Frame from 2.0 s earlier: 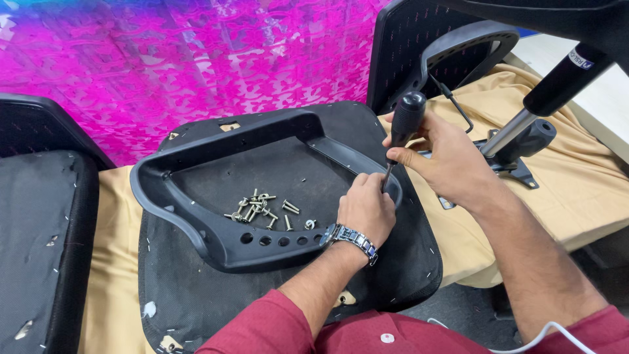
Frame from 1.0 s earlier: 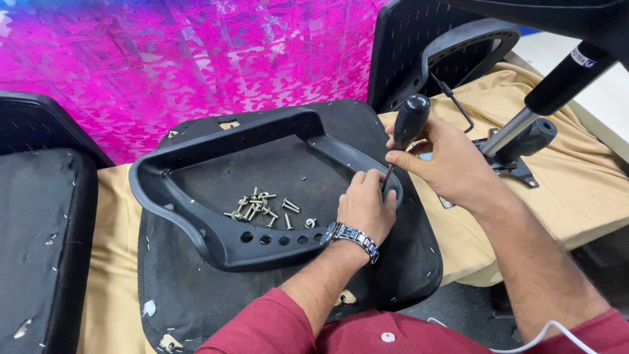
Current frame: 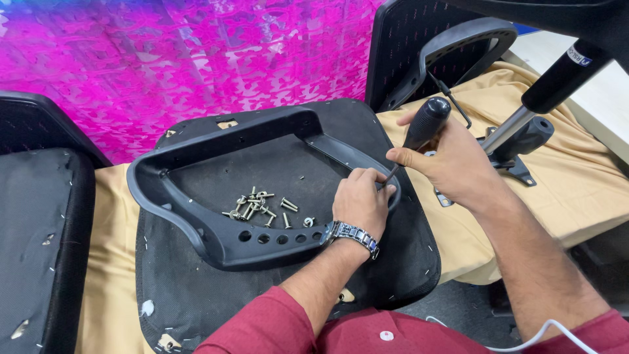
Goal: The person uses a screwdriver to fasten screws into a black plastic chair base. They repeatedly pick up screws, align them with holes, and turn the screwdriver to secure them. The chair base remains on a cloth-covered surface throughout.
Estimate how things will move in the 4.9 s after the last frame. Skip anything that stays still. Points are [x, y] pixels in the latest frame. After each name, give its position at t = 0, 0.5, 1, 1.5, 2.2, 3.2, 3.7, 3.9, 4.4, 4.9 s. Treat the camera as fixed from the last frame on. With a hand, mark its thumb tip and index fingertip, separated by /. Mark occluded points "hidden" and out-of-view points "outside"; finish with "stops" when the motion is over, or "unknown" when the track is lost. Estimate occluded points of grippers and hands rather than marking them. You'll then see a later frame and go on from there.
left hand: [391, 189]/[383, 184] [394, 190]/[382, 179] [406, 198]/[375, 167] [382, 191]/[365, 165] [409, 207]/[372, 172] [403, 224]/[368, 196] [401, 222]/[370, 183] stops
right hand: [392, 158]/[406, 128] [394, 153]/[407, 122] [404, 154]/[406, 119] [407, 156]/[406, 126] [401, 152]/[397, 126] [406, 162]/[406, 142] [404, 157]/[405, 134] [403, 157]/[403, 134] [403, 147]/[404, 126] [397, 151]/[399, 132]

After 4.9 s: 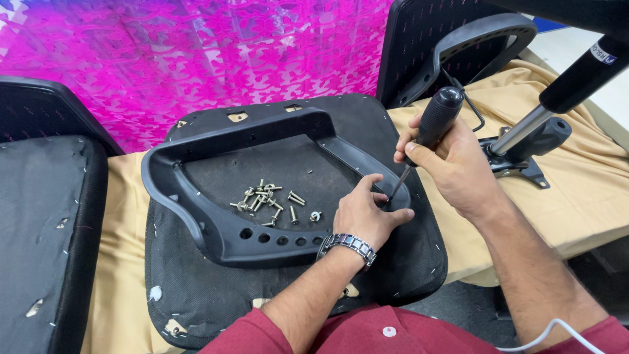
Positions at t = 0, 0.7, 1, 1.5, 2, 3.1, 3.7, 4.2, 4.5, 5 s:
black-handled screwdriver: [429, 130] [431, 131] [431, 131] [404, 128] [422, 128] [420, 123] [430, 121] [435, 119] [433, 116] [369, 123]
small black screw: hidden hidden hidden [389, 202] [388, 201] [389, 200] hidden hidden hidden [321, 195]
left hand: [409, 218]/[378, 178] [409, 217]/[378, 177] [410, 217]/[377, 177] [410, 218]/[378, 177] [409, 215]/[379, 178] [410, 213]/[383, 184] [386, 201]/[387, 196] [387, 199]/[383, 199] [381, 200]/[377, 198] [312, 198]/[312, 193]
right hand: [408, 146]/[411, 126] [410, 146]/[415, 127] [409, 146]/[414, 128] [396, 153]/[395, 121] [404, 149]/[405, 115] [401, 144]/[406, 111] [408, 140]/[416, 99] [414, 135]/[424, 98] [413, 130]/[421, 95] [350, 133]/[362, 103]

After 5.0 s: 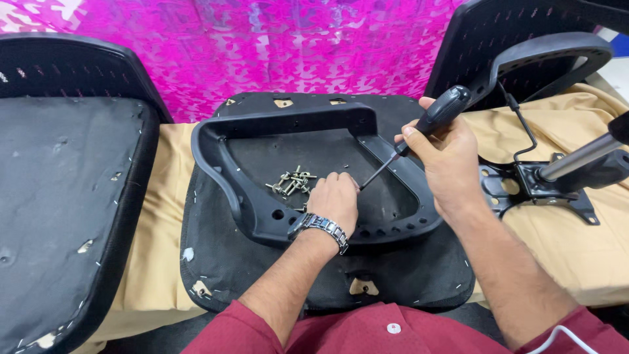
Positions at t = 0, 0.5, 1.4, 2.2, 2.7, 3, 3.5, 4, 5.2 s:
black-handled screwdriver: [426, 124] [398, 128] [460, 128] [460, 126] [447, 114] [443, 114] [432, 109] [418, 106] [410, 114]
small black screw: [360, 190] [336, 182] [348, 181] hidden hidden hidden hidden hidden hidden
left hand: [351, 192]/[351, 187] [330, 182]/[328, 183] [340, 183]/[340, 176] [390, 174]/[394, 168] [385, 176]/[391, 167] [388, 179]/[393, 169] [383, 178]/[390, 166] [386, 173]/[391, 167] [393, 170]/[398, 166]
right hand: [406, 132]/[421, 104] [378, 137]/[393, 109] [439, 130]/[459, 105] [439, 132]/[464, 102] [426, 122]/[453, 86] [422, 125]/[446, 89] [415, 123]/[426, 100] [401, 125]/[411, 103] [391, 139]/[402, 123]

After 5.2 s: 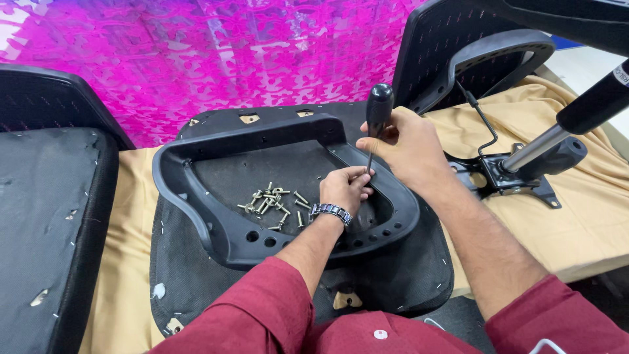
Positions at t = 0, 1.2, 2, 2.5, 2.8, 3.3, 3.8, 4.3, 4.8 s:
right hand: [361, 146]/[370, 129] [359, 144]/[377, 133] [365, 136]/[375, 115] [364, 135]/[373, 117] [354, 143]/[371, 118] [358, 143]/[374, 116] [363, 140]/[377, 124] [367, 141]/[383, 123] [364, 140]/[378, 123]

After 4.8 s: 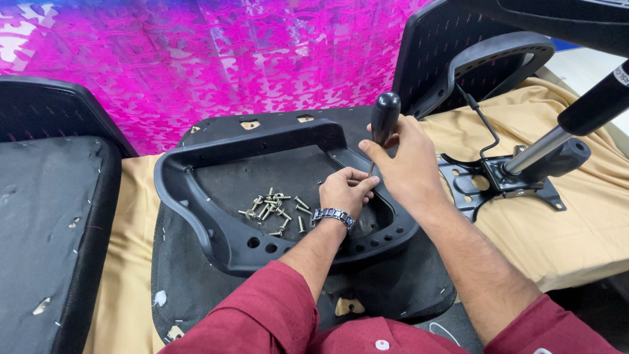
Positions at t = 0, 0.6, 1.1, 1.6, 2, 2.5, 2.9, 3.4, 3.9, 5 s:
black-handled screwdriver: [381, 127] [382, 116] [393, 116] [394, 117] [389, 117] [386, 127] [389, 122] [389, 130] [384, 133] [386, 122]
right hand: [364, 146]/[377, 130] [373, 137]/[382, 114] [382, 137]/[389, 111] [375, 136]/[391, 111] [375, 138]/[383, 113] [364, 144]/[377, 121] [371, 142]/[384, 118] [366, 147]/[383, 129] [362, 148]/[377, 130] [377, 143]/[381, 119]

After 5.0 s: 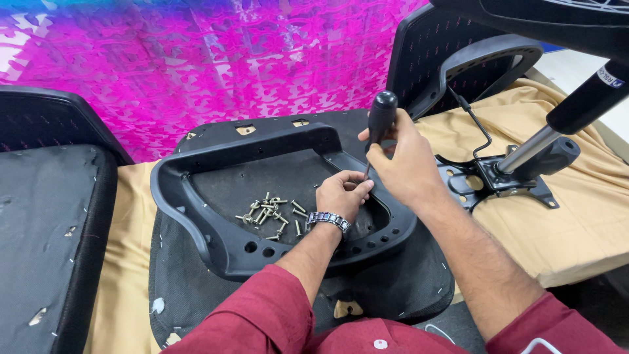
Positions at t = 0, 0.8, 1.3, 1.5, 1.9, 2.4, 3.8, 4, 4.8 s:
black-handled screwdriver: [378, 126] [367, 131] [377, 129] [378, 136] [377, 136] [375, 142] [386, 127] [396, 126] [408, 124]
left hand: [371, 184]/[367, 180] [369, 185]/[365, 178] [371, 186]/[367, 181] [370, 185]/[366, 183] [370, 185]/[366, 183] [371, 185]/[367, 184] [370, 186]/[360, 179] [371, 187]/[359, 179] [356, 182]/[353, 180]
right hand: [370, 147]/[373, 123] [361, 155]/[369, 139] [367, 154]/[371, 127] [362, 155]/[373, 141] [359, 157]/[373, 139] [359, 160]/[370, 144] [370, 148]/[377, 132] [376, 144]/[384, 131] [384, 142]/[393, 130]

